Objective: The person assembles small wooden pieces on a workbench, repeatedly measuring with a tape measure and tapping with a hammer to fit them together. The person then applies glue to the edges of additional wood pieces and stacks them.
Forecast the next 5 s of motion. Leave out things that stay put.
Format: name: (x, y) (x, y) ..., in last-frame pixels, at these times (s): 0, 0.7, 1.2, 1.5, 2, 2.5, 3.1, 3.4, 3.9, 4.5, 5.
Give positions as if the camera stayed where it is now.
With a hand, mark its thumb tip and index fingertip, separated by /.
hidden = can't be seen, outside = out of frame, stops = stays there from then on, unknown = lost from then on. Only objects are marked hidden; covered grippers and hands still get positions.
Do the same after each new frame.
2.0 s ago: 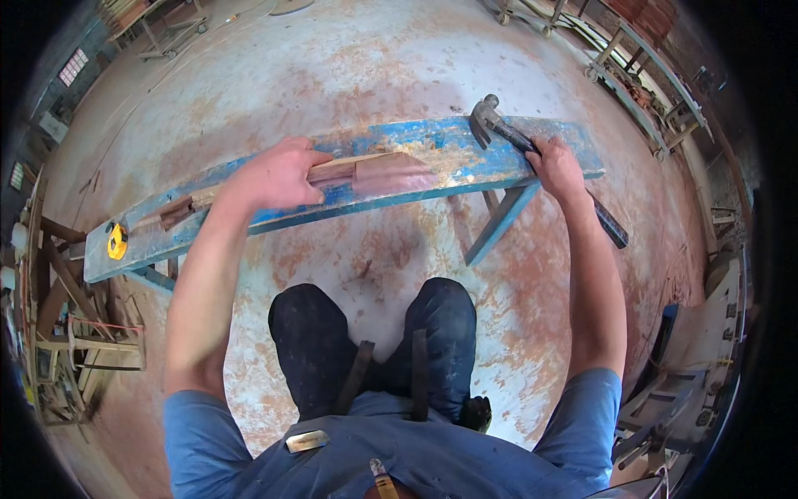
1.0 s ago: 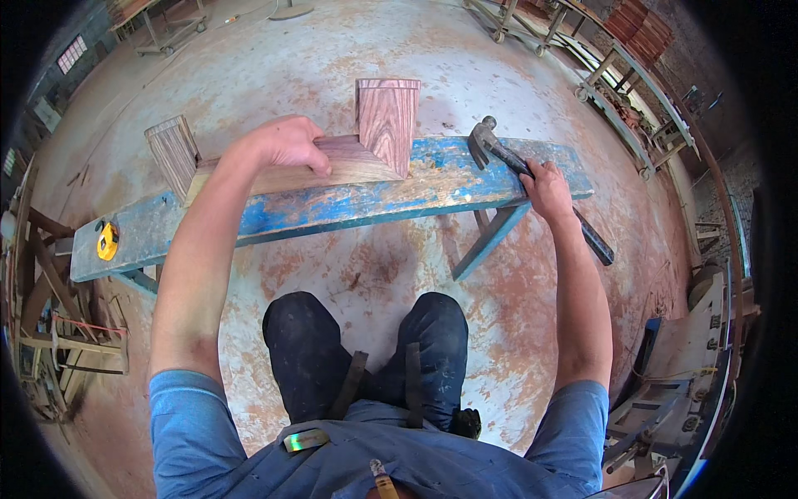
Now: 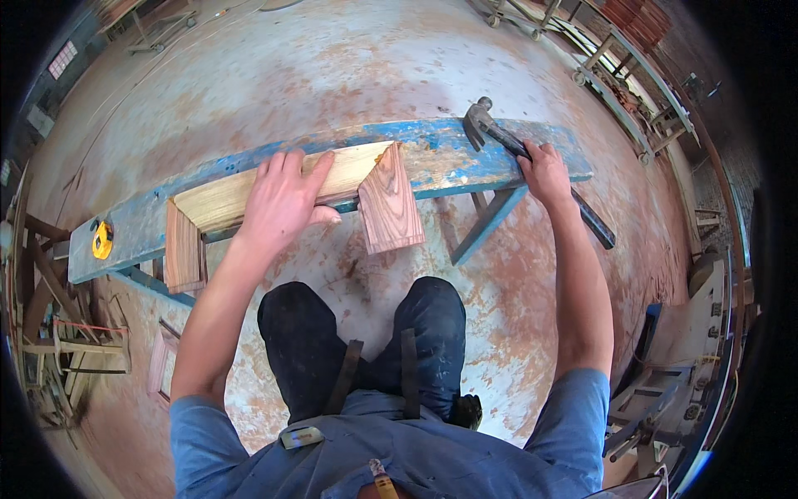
U-shaped mitered wooden frame: (297, 185) (307, 165) (285, 186) stops
yellow tape measure: (102, 240) (102, 240) (102, 240) (102, 240) (115, 237) (115, 248) (131, 286) (112, 206) (141, 186) (147, 196) (155, 219)
left hand: (329, 217)/(329, 157) (337, 189)/(331, 138) (322, 198)/(313, 138) (197, 234)/(180, 195) (139, 263)/(123, 229) (118, 258)/(125, 247) (139, 310)/(161, 289) (127, 261)/(132, 257) (153, 223)/(155, 219) (159, 208)/(161, 203) (161, 211)/(161, 207)
right hand: (522, 159)/(526, 144) (525, 161)/(530, 145) (532, 170)/(538, 141) (539, 175)/(545, 143) (381, 452)/(388, 460) (225, 336)/(235, 334) (157, 303)/(161, 310) (389, 195)/(383, 206) (427, 166)/(431, 168) (433, 170)/(434, 177) (440, 170)/(445, 177)

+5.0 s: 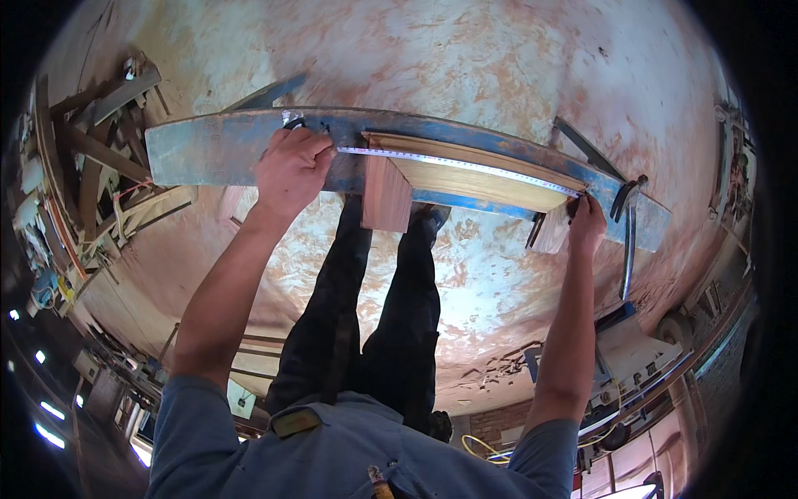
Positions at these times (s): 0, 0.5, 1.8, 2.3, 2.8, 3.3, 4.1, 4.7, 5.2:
yellow tape measure: (312, 150) (314, 152) (313, 219) (315, 215) (315, 214) (316, 212) (319, 220) (310, 207) (270, 140)
left hand: (328, 150)/(326, 144) (331, 153)/(328, 147) (324, 221)/(324, 220) (329, 217)/(328, 216) (331, 217)/(328, 212) (331, 215)/(328, 212) (337, 225)/(334, 223) (326, 212)/(325, 211) (281, 140)/(270, 123)
right hand: (584, 196)/(582, 193) (587, 199)/(583, 196) (557, 248)/(556, 244) (562, 247)/(559, 241) (564, 247)/(559, 241) (564, 246)/(558, 243) (565, 253)/(561, 248) (504, 266)/(504, 257) (550, 249)/(563, 246)

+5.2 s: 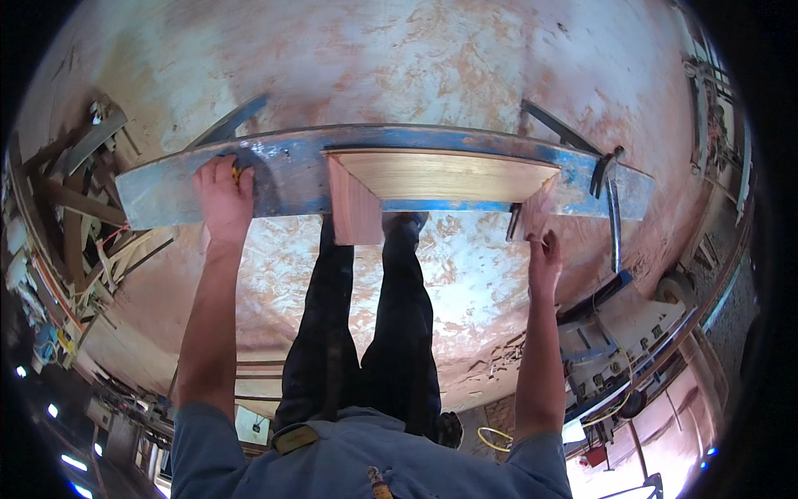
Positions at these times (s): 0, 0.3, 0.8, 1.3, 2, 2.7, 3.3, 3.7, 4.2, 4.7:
black-handled claw hammer: (614, 210) (614, 210) (614, 210) (602, 204) (560, 267) stops
yellow tape measure: (234, 173) (224, 187) stops
left hand: (246, 171)/(232, 155) (301, 216)/(290, 187) (475, 200)/(497, 144) (474, 203)/(495, 142) (474, 199)/(494, 147) stops
right hand: (533, 236)/(546, 230) (523, 229)/(533, 225) (591, 226)/(616, 220) (595, 225)/(607, 211) (565, 252)/(550, 238) (562, 245)/(545, 237) (565, 246)/(549, 239) (568, 245)/(551, 241) (560, 248)/(544, 241) (563, 248)/(549, 238)

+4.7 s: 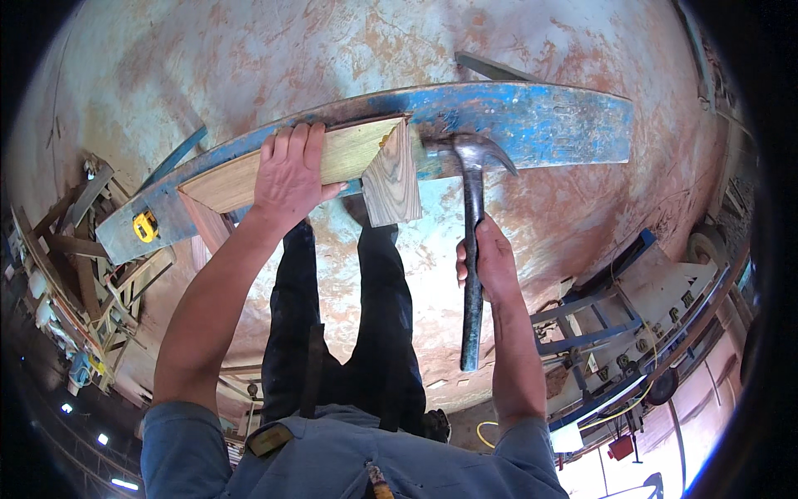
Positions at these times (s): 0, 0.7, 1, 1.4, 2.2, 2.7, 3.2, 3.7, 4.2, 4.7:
U-shaped mitered wooden frame: (301, 162) (297, 163) (296, 161) (264, 173) (276, 164) (286, 160) (298, 158) (307, 160) stops
black-handled claw hammer: (474, 245) (463, 247) (471, 256) (403, 264) (207, 297) (208, 294) (208, 292) (189, 256) (524, 203) (530, 186)
left hand: (338, 185)/(319, 124) (336, 187)/(318, 124) (344, 184)/(325, 118) (362, 298)/(345, 227) (205, 271)/(217, 277) (208, 269)/(217, 276) (211, 266)/(218, 273) (180, 256)/(194, 243) (168, 217)/(147, 201) (152, 218)/(137, 209)
right hand: (482, 221)/(469, 209) (470, 221)/(454, 215) (474, 239)/(463, 245) (380, 287)/(393, 254) (270, 199)/(247, 148) (271, 200)/(250, 148) (274, 200)/(249, 149) (235, 309)/(227, 242) (506, 196)/(512, 207) (524, 179)/(539, 187)

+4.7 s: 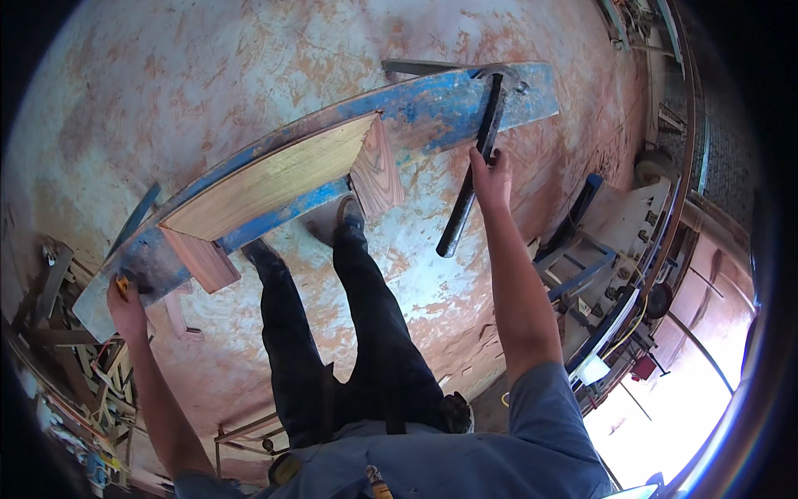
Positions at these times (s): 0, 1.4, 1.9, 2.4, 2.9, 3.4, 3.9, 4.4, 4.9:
yellow tape measure: (122, 286) (144, 267) (144, 268) (144, 264) (150, 257) (154, 254) (155, 252) (153, 260) (183, 308)
left hand: (130, 281)/(112, 276) (155, 269)/(154, 263) (157, 268)/(154, 263) (156, 257)/(154, 252) (157, 250)/(154, 245) (158, 249)/(154, 245) (158, 249)/(153, 245) (162, 254)/(159, 249) (196, 306)/(195, 303)
right hand: (475, 150)/(489, 154) (403, 127)/(397, 125) (394, 130)/(392, 120) (407, 123)/(406, 121) (413, 121)/(413, 120) (418, 119)/(419, 120) (419, 119)/(416, 120) (416, 126)/(411, 126) (422, 194)/(421, 190)

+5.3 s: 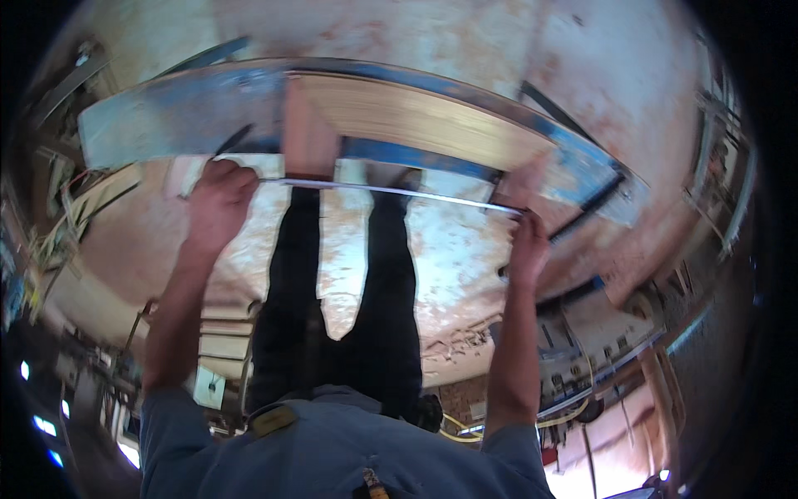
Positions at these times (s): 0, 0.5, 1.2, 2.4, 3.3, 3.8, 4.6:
yellow tape measure: (237, 181) (231, 175) (230, 171) (233, 249) (180, 120) (179, 105) (279, 124)
left hand: (252, 183)/(252, 181) (255, 174)/(253, 170) (254, 169)/(253, 164) (280, 242)/(284, 215) (200, 123)/(181, 93) (230, 117)/(211, 81) (435, 150)/(471, 95)
right hand: (525, 216)/(522, 212) (528, 213)/(521, 214) (528, 215)/(520, 212) (449, 230)/(430, 224) (475, 227)/(465, 217) (542, 243)/(556, 236) (547, 212)/(548, 215)

